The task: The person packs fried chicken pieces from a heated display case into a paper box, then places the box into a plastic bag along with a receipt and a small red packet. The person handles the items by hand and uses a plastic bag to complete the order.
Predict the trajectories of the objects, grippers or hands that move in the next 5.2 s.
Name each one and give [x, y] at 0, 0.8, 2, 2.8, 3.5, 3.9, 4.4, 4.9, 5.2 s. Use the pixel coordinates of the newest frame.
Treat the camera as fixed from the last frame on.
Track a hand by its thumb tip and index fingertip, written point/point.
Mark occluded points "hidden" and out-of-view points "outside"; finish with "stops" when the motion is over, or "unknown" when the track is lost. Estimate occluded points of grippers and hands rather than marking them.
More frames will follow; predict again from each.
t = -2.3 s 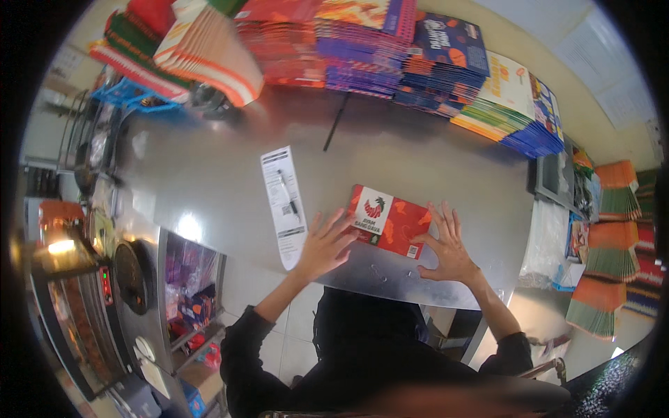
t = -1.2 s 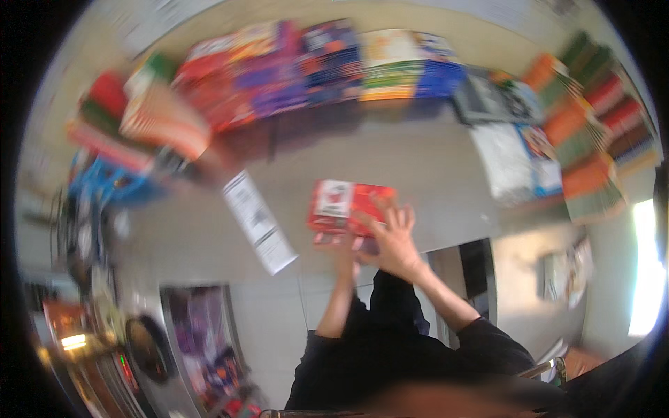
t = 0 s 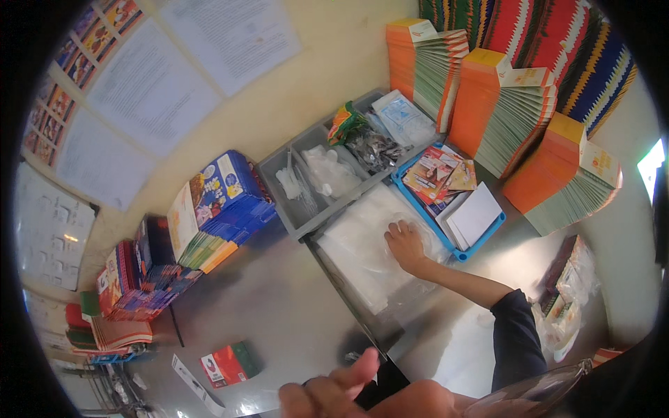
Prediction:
red paper chicken box: [230, 365] [230, 365] [230, 365] [230, 365] [230, 365] [230, 365] [230, 365] [235, 363] [243, 374]
white paper receipt: [197, 386] [197, 386] [197, 386] [197, 386] [197, 386] [207, 382] [204, 403] [252, 374] [255, 379]
black and clear pen: [190, 376] [190, 376] [190, 376] [190, 376] [191, 375] [192, 356] stops
clear plastic bag: [374, 247] [335, 412] outside outside outside outside [190, 404] outside outside
left hand: [359, 337]/[345, 306] [348, 381]/[348, 373] outside outside outside [222, 398]/[216, 392] [215, 410]/[206, 400] [255, 382]/[255, 378] [255, 389]/[245, 386]
right hand: [391, 243]/[391, 238] outside/[340, 409] outside outside [203, 377]/[197, 366] [200, 362]/[195, 350] [206, 405]/[198, 392] [237, 358]/[225, 345] [239, 373]/[244, 349]

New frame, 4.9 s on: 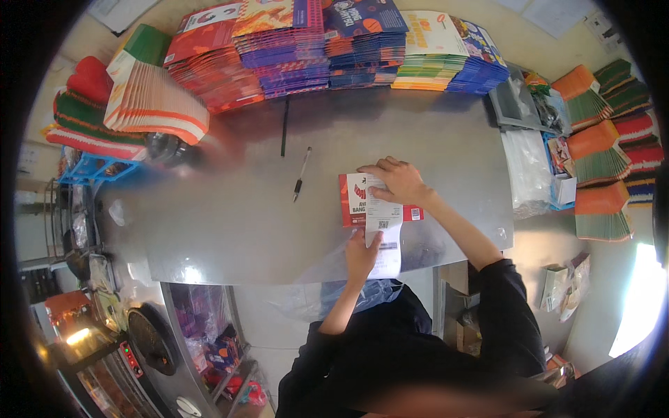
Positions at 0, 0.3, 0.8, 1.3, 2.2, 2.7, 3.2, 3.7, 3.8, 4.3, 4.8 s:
red paper chicken box: [380, 200] [391, 215] [402, 365] [363, 318] [461, 212] [479, 212] stops
white paper receipt: [384, 222] [388, 230] [403, 373] [361, 316] [470, 213] [497, 198] stops
clear plastic bag: [334, 284] [348, 286] [340, 383] [362, 332] [471, 232] [469, 211] [507, 211] [505, 206] [511, 219] [513, 201] [517, 200]
left hand: [380, 233]/[370, 230] [372, 243]/[357, 236] [355, 383]/[353, 368] [408, 389]/[406, 392] [453, 252]/[452, 245] [420, 204]/[426, 199] [513, 208]/[519, 178] [538, 223]/[544, 209] [523, 216]/[528, 202] [491, 234]/[494, 217] [507, 245]/[496, 228]
right hand: [374, 196]/[365, 173] [388, 213]/[385, 188] [389, 371]/[371, 343] [397, 317]/[369, 299] [489, 220]/[468, 213] [497, 217]/[485, 200] [483, 219]/[474, 207] [454, 240]/[445, 213] [481, 232]/[474, 204] [556, 212]/[557, 207] [503, 89]/[505, 92]

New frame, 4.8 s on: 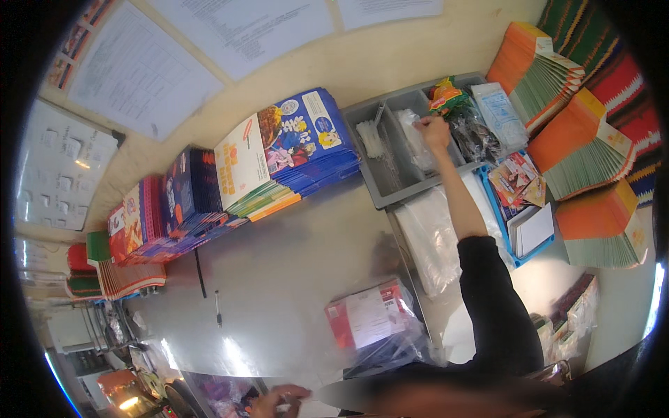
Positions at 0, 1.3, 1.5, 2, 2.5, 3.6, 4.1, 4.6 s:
red paper chicken box: [368, 317] [368, 323] [394, 333] [398, 311] [409, 340] [363, 316] stops
white paper receipt: [369, 317] [373, 324] [394, 337] [403, 305] [416, 336] hidden [375, 311] [375, 311]
clear plastic bag: [378, 328] [353, 340] [385, 344] [405, 326] [411, 331] [371, 306] [367, 292] [357, 328]
left hand: [313, 396]/[311, 377] [302, 383]/[284, 364] [348, 385]/[338, 379] [399, 356]/[378, 311] [414, 335]/[428, 319] [361, 304]/[349, 290] [360, 313]/[355, 308] [364, 340]/[358, 340]
right hand: [413, 125]/[420, 125] [425, 364]/[404, 340] [389, 374]/[363, 345] [414, 383]/[404, 351] [371, 367]/[380, 349] [351, 302]/[359, 295] [386, 164]/[388, 166] [389, 161]/[392, 158]

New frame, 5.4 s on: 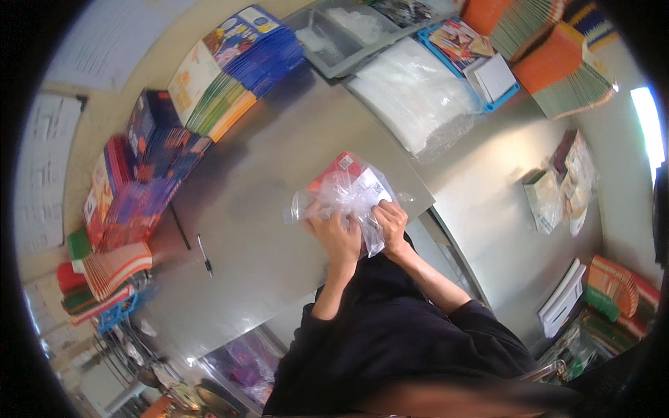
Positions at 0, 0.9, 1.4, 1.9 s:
thin white zip tie: [366, 212] [354, 212] [352, 212] [347, 213]
left hand: [348, 208]/[342, 203] [349, 211]/[344, 207] [347, 213]/[339, 207] [341, 223]/[339, 218]
right hand: [363, 216]/[368, 216] [361, 214]/[362, 184] [357, 215]/[363, 180] [355, 212]/[351, 206]

